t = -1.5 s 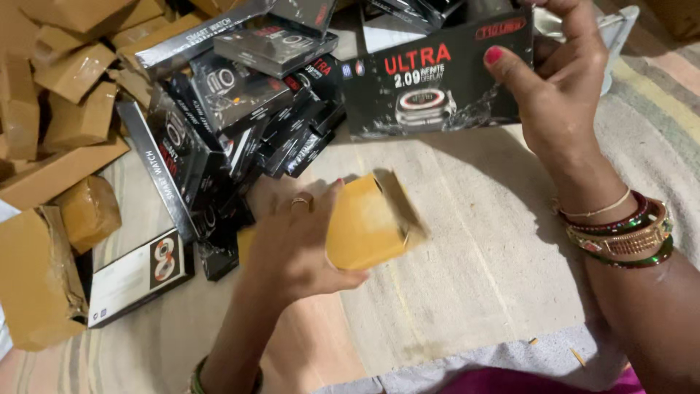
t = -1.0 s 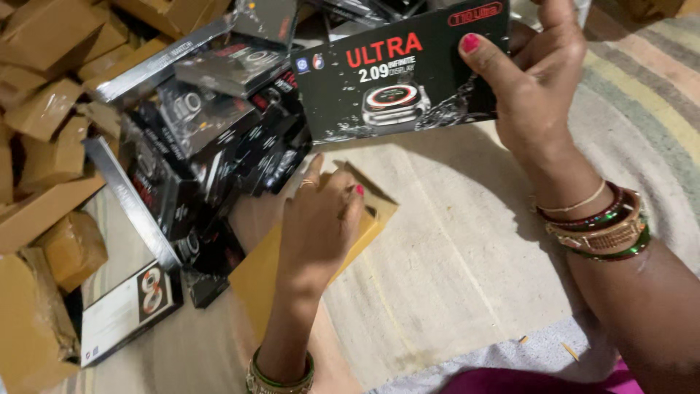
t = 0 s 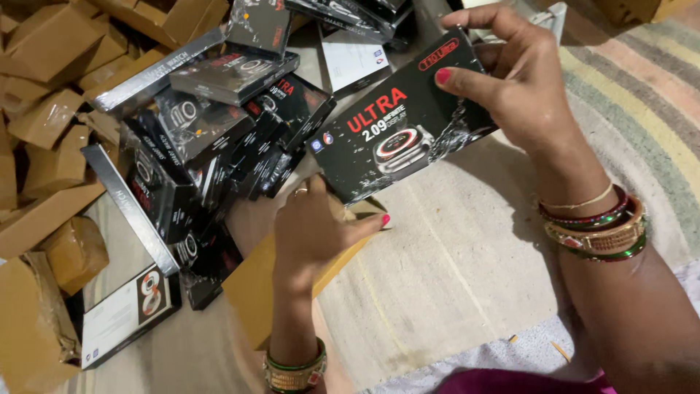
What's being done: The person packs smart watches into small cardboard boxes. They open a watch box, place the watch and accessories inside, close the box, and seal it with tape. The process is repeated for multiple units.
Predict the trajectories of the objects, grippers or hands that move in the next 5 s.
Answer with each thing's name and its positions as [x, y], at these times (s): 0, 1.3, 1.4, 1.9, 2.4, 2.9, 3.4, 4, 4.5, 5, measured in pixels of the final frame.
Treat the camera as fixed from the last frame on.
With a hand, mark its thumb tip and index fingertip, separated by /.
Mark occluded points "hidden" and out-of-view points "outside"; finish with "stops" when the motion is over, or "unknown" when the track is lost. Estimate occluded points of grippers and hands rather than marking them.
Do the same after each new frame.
black Ultra smart watch box: [402, 118] [356, 187] [355, 187] [343, 193] [363, 187] [372, 185] [376, 176] [381, 191] hidden hidden
yellow cardboard mailer box: [297, 263] [281, 276] [281, 277] [294, 257] [303, 253] [312, 249] [317, 244] [321, 242] [313, 227] [307, 246]
left hand: [383, 219]/[325, 180] [389, 236]/[311, 170] [389, 241]/[310, 170] [372, 230]/[306, 158] [389, 223]/[317, 148] [397, 220]/[323, 142] [399, 215]/[327, 137] [400, 215]/[345, 138] [384, 174]/[311, 144] [388, 203]/[270, 147]
right hand: [444, 77]/[448, 23] [378, 166]/[368, 137] [376, 175]/[364, 145] [362, 198]/[346, 184] [368, 186]/[379, 195] [373, 182]/[376, 190] [376, 160]/[401, 178] [372, 173]/[384, 168] [378, 148]/[369, 148] [357, 186]/[367, 183]

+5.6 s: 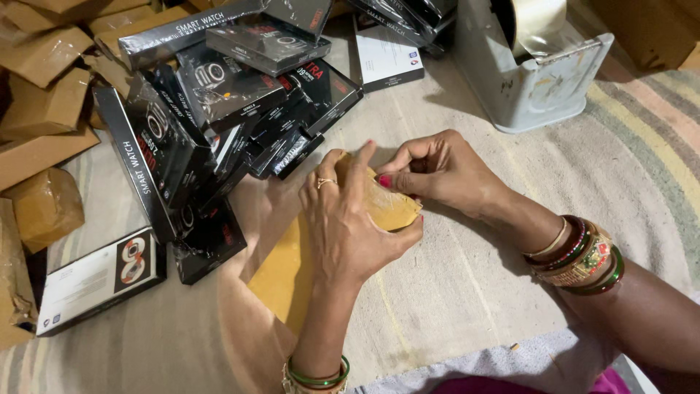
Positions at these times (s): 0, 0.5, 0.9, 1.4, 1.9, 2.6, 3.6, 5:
yellow cardboard mailer box: [328, 239] [314, 246] [339, 210] [337, 224] [328, 230] [351, 248] [352, 260] [349, 212]
left hand: [410, 214]/[366, 146] [400, 214]/[365, 169] [388, 137]/[327, 126] [356, 164]/[337, 150] [336, 177]/[323, 150] [370, 184]/[348, 151] [345, 184]/[318, 153] [300, 231]/[280, 208]
right hand: [390, 180]/[383, 178] [410, 171]/[405, 163] [536, 37]/[601, 16] [633, 9]/[632, 37] [595, 83]/[592, 80] [377, 153]/[369, 143] [356, 173]/[346, 159] [386, 152]/[375, 129]

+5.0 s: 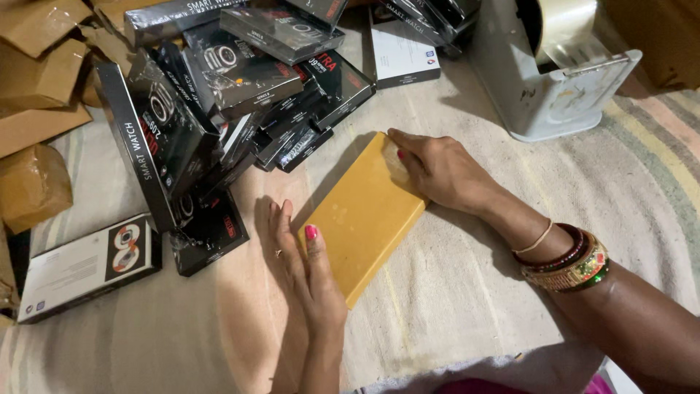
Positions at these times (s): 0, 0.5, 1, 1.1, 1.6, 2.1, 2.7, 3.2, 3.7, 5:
yellow cardboard mailer box: [363, 217] [368, 217] [362, 186] [371, 193] [361, 191] [386, 175] [367, 208] hidden hidden hidden
left hand: [310, 233]/[288, 207] [391, 307]/[325, 244] [288, 222]/[302, 238] [303, 223]/[304, 242] [329, 205]/[290, 185] [303, 225]/[276, 178] [266, 233]/[271, 195] [273, 227]/[279, 198] [310, 221]/[302, 207] [323, 209]/[321, 200]
right hand: [402, 156]/[390, 131] [412, 146]/[399, 129] [461, 91]/[422, 108] [442, 106]/[428, 105] [385, 171]/[407, 114] [319, 241]/[306, 197] [438, 235]/[383, 150] outside outside [427, 9]/outside

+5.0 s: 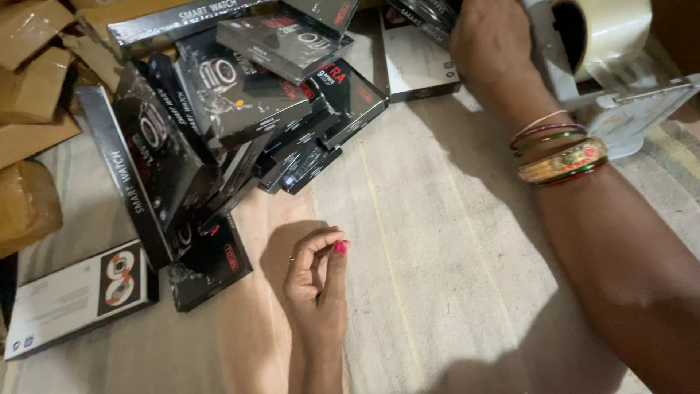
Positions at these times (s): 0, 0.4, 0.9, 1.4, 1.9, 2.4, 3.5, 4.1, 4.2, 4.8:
black Ultra watch box lid: hidden hidden hidden [373, 16] [365, 15] [390, 19] [424, 211] [403, 208] [401, 208] [410, 127]
white watch box tray: hidden hidden hidden hidden hidden hidden [414, 227] [392, 220] [387, 218] [402, 214]
black shrink-wrapped smart watch box: hidden hidden hidden [379, 55] [416, 70] stops
left hand: [343, 247]/[341, 236] [345, 248]/[344, 237] [344, 247]/[345, 237] [345, 246]/[345, 236] [343, 244]/[344, 236] [332, 243]/[334, 235] [386, 217]/[357, 170] [374, 216]/[359, 175] [372, 217]/[357, 177] [353, 224]/[360, 176]
right hand: [462, 24]/[469, 12] [440, 57]/[453, 10] [427, 19]/[436, 6] [388, 61]/outside [412, 11]/outside [419, 65]/outside [449, 245]/[431, 174] [426, 235]/[417, 181] [430, 239]/[413, 189] [455, 182]/[467, 133]

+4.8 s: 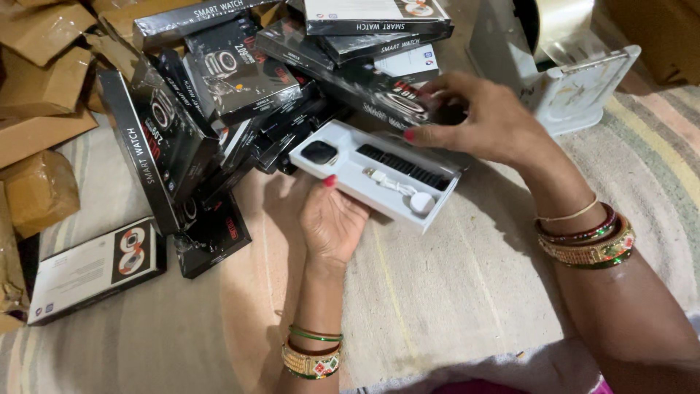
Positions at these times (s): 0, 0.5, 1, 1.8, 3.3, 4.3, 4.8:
black Ultra watch box lid: [377, 93] [428, 104] [443, 99] [414, 99] stops
white watch box tray: [375, 173] [349, 176] [381, 182] [338, 220] [346, 212] stops
smart watch body: [318, 152] [303, 127] [380, 137] stops
black ribbed watch strap: [405, 166] [380, 183] [418, 223] [414, 193] [379, 236] stops
black ribbed strap with buckle: hidden hidden hidden hidden [369, 159] [356, 204] [356, 204]
white charging cable: [402, 192] [365, 209] [477, 182] [477, 182] [477, 182] [406, 174] [326, 223]
left hand: [331, 180]/[338, 143] [338, 170]/[336, 158] [387, 155]/[370, 157] [307, 225]/[283, 198] [310, 216]/[285, 192] stops
right hand: [420, 140]/[432, 99] [446, 89]/[451, 73] [450, 97]/[456, 82] [396, 193]/[393, 164] [381, 165]/[381, 154] [413, 186]/[411, 164] [351, 197]/[347, 186]

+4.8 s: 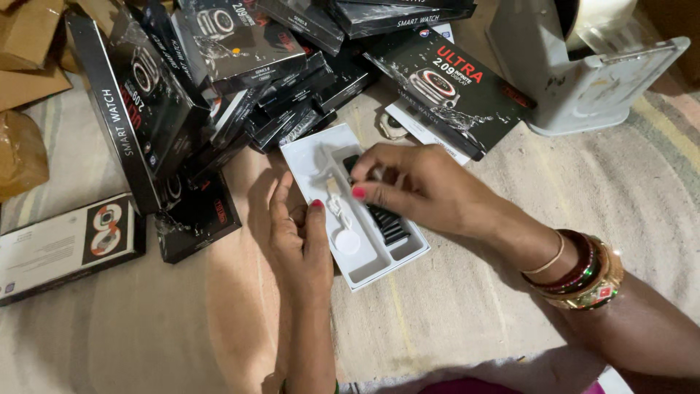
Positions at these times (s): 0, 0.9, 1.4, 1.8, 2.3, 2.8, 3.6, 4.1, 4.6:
white watch box tray: [354, 206] [357, 206] [357, 207] [356, 207] [358, 209] [379, 218] [383, 218] [377, 211] [373, 207]
smart watch body: [393, 125] [385, 133] [430, 75] [430, 80] [412, 122] [367, 121] [336, 160] [322, 159] [322, 159]
white paper leaflet: [424, 131] [424, 131] [424, 131] [424, 131] [424, 131] [424, 131] [424, 131] [415, 104] [400, 134]
left hand: [314, 205]/[290, 176] [318, 207]/[295, 175] [318, 210]/[292, 178] [317, 209]/[291, 178] [319, 210]/[293, 179] [344, 218]/[316, 175] [344, 217]/[323, 173] [338, 214]/[314, 174] [332, 208]/[305, 173]
right hand: [366, 189]/[361, 176] [396, 153]/[396, 115] [482, 3]/[397, 62] outside/[381, 59] [400, 130]/[385, 83] [369, 135]/[362, 85] [357, 171]/[348, 161] [432, 143]/[443, 130] [402, 139]/[393, 108]

